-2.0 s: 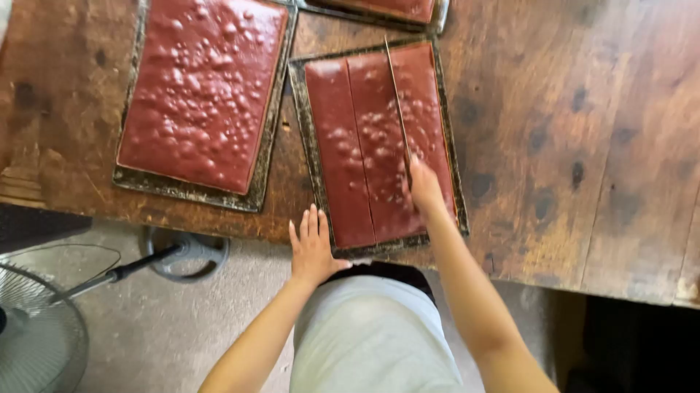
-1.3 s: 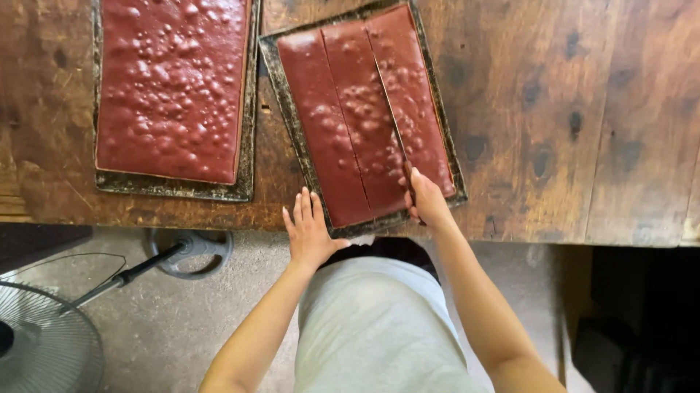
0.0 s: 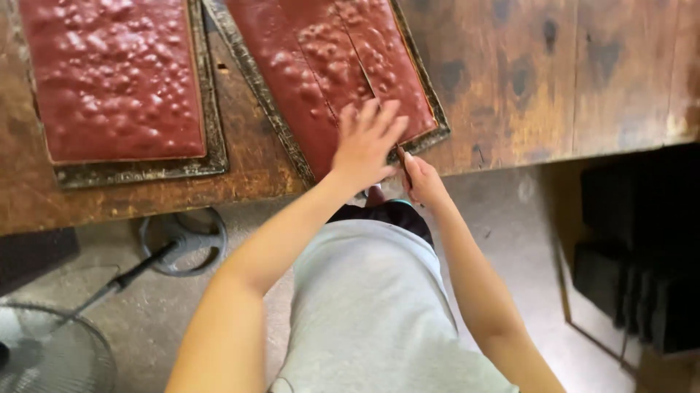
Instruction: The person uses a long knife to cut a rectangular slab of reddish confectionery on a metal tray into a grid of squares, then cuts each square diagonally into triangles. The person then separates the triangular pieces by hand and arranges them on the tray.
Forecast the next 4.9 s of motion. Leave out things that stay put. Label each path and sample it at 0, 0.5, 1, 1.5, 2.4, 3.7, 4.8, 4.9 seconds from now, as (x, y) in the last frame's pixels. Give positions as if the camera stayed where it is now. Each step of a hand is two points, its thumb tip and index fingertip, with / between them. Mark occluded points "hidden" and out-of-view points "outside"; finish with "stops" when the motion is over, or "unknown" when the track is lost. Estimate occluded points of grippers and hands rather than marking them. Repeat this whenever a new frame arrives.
long knife with wooden handle: (383, 115) (447, 236) (507, 128) (512, 128) (341, 97) (328, 89) (331, 98) (330, 96)
metal tray with scored red confectionery slab: (330, 68) (330, 68) (328, 65) (374, 77) (382, 69) (366, 70) stops
left hand: (390, 174)/(401, 122) (398, 155)/(405, 120) (301, 183)/(309, 205) (482, 217)/(462, 196) (305, 183)/(299, 181) (302, 184)/(295, 171) (325, 174)/(289, 131) (325, 172)/(288, 130)
right hand: (414, 174)/(413, 171) (481, 277)/(460, 284) (536, 178)/(514, 184) (533, 171)/(513, 176) (366, 140)/(350, 149) (351, 129)/(337, 142) (353, 132)/(341, 147) (352, 135)/(341, 150)

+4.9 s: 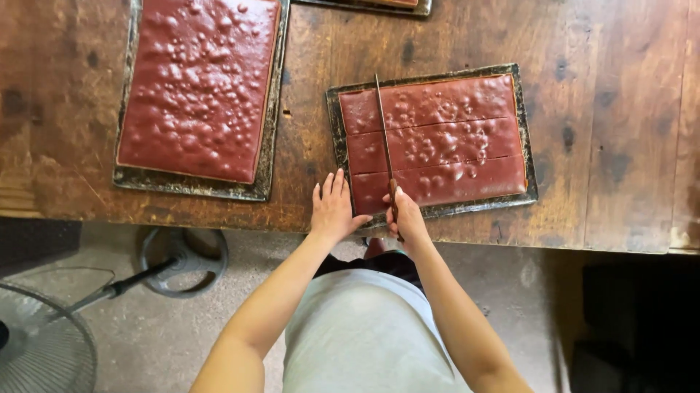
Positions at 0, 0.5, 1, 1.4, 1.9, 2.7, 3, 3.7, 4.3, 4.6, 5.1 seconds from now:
long knife with wooden handle: (387, 156) (393, 160) (391, 158) (386, 151) (394, 159) (389, 177) (393, 199) (409, 276) (458, 177) (430, 143) (432, 147)
left hand: (368, 219)/(343, 177) (373, 217)/(345, 175) (372, 211)/(343, 173) (371, 214)/(343, 175) (378, 223)/(350, 180) (375, 221)/(348, 179) (374, 221)/(346, 179) (377, 230)/(353, 187) (380, 239)/(350, 193) (379, 238)/(352, 194) (390, 230)/(354, 187)
right hand: (402, 191)/(387, 202) (406, 194)/(392, 205) (406, 191)/(391, 204) (400, 186)/(386, 200) (412, 192)/(398, 204) (409, 216)/(395, 229) (411, 232)/(395, 243) (422, 312)/(411, 317) (472, 225)/(450, 237) (447, 180)/(428, 190) (449, 181)/(429, 191)

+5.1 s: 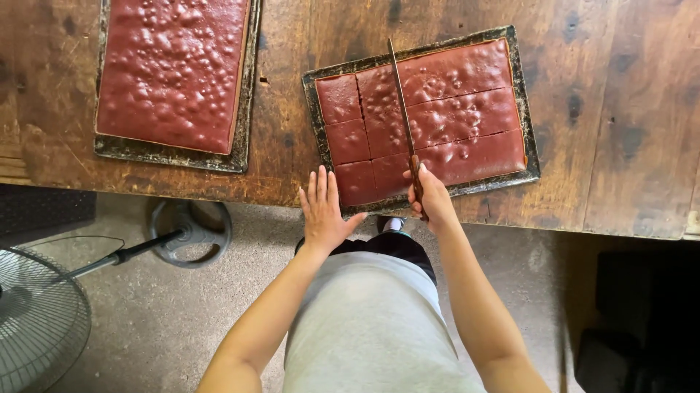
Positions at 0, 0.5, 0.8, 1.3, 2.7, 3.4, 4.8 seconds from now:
long knife with wooden handle: (408, 131) (403, 130) (398, 129) (402, 142) (411, 213) (481, 247) (431, 129)
left hand: (365, 216)/(328, 172) (375, 207)/(345, 161) (382, 200)/(358, 148) (384, 199)/(361, 150) (384, 201)/(360, 151) (388, 197)/(362, 146) (406, 189)/(387, 135)
right hand: (424, 167)/(406, 176) (419, 166)/(403, 177) (414, 165)/(398, 177) (416, 177)/(401, 190) (429, 249)/(413, 260) (499, 296)/(476, 301) (448, 163)/(429, 177)

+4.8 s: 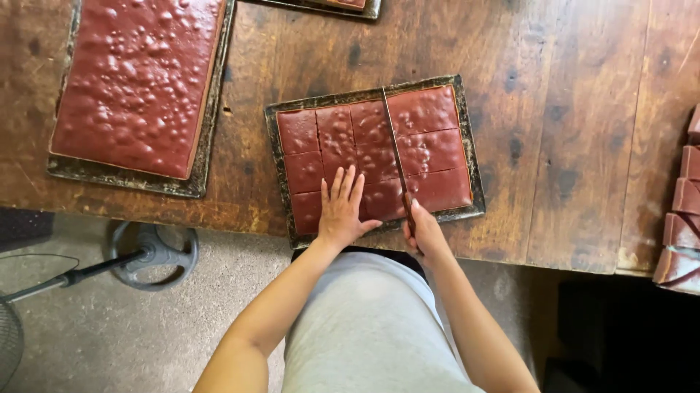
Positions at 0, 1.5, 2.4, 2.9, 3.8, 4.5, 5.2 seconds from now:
long knife with wooden handle: (400, 169) (407, 216) (430, 287) (442, 173) (417, 156) (421, 175) (424, 203)
left hand: (379, 225)/(360, 175) (381, 221)/(365, 173) (398, 223)/(393, 169) (408, 229)/(400, 178) (408, 221)/(402, 169) stops
right hand: (417, 200)/(400, 213) (424, 251)/(409, 264) (463, 344)/(445, 354) (454, 207)/(435, 216) (434, 187)/(417, 199) (438, 209)/(422, 223) (438, 235)/(423, 247)

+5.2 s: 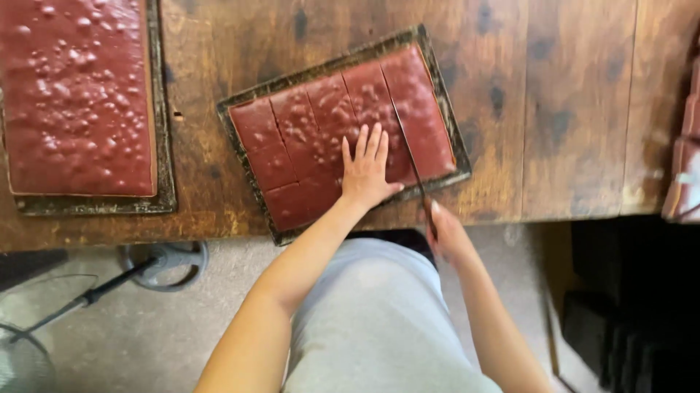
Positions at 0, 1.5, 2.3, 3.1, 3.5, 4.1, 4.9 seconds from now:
long knife with wooden handle: (415, 169) (500, 77) (423, 139) (409, 226) (409, 219) (400, 214) (409, 228)
metal tray with scored red confectionery slab: (343, 134) (337, 105) (300, 144) stops
left hand: (399, 189)/(383, 133) (369, 197)/(362, 185) (300, 187)/(303, 187) (370, 203)/(375, 207) (377, 185)/(386, 201) (370, 183)/(380, 197) (372, 200)/(389, 180)
right hand: (433, 203)/(419, 216) (495, 85)/(489, 92) (442, 187)/(431, 192) (439, 257)/(426, 267) (442, 257)/(430, 266) (433, 251)/(423, 263) (438, 255)/(430, 270)

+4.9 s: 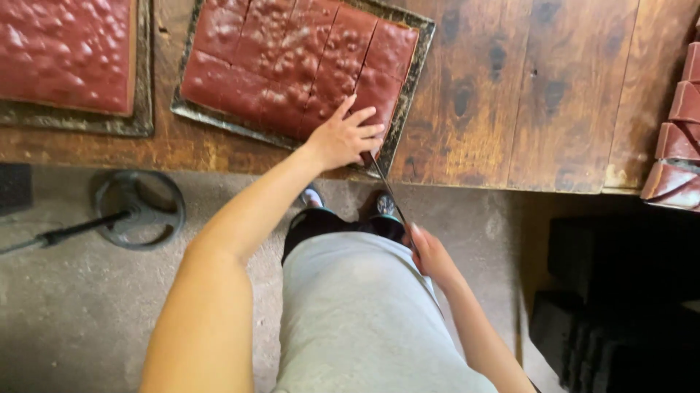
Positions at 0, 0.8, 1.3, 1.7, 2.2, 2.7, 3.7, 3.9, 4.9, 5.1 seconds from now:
long knife with wooden handle: (392, 199) (435, 234) (428, 272) (434, 292) (431, 289) (392, 243) (370, 235) (367, 235) (359, 241) (356, 251)
metal tray with scored red confectionery slab: (302, 68) (302, 68) (315, 62) (311, 66) (332, 75) (349, 103) (354, 111) (357, 105) (351, 111) (341, 110)
left hand: (359, 163)/(380, 143) (353, 104)/(359, 79) outside outside (242, 82)/(213, 92) (333, 180)/(324, 189) (361, 197)/(354, 201) (366, 186)/(358, 197) (360, 194)/(351, 205) (356, 193)/(348, 204)
right hand: (416, 227)/(406, 244) (461, 263)/(440, 274) (420, 315)/(404, 312) (423, 330)/(406, 325) (421, 323)/(403, 316) (393, 288)/(374, 283) (374, 275)/(355, 273) (370, 276)/(350, 275) (364, 277)/(345, 284) (362, 296)/(344, 303)

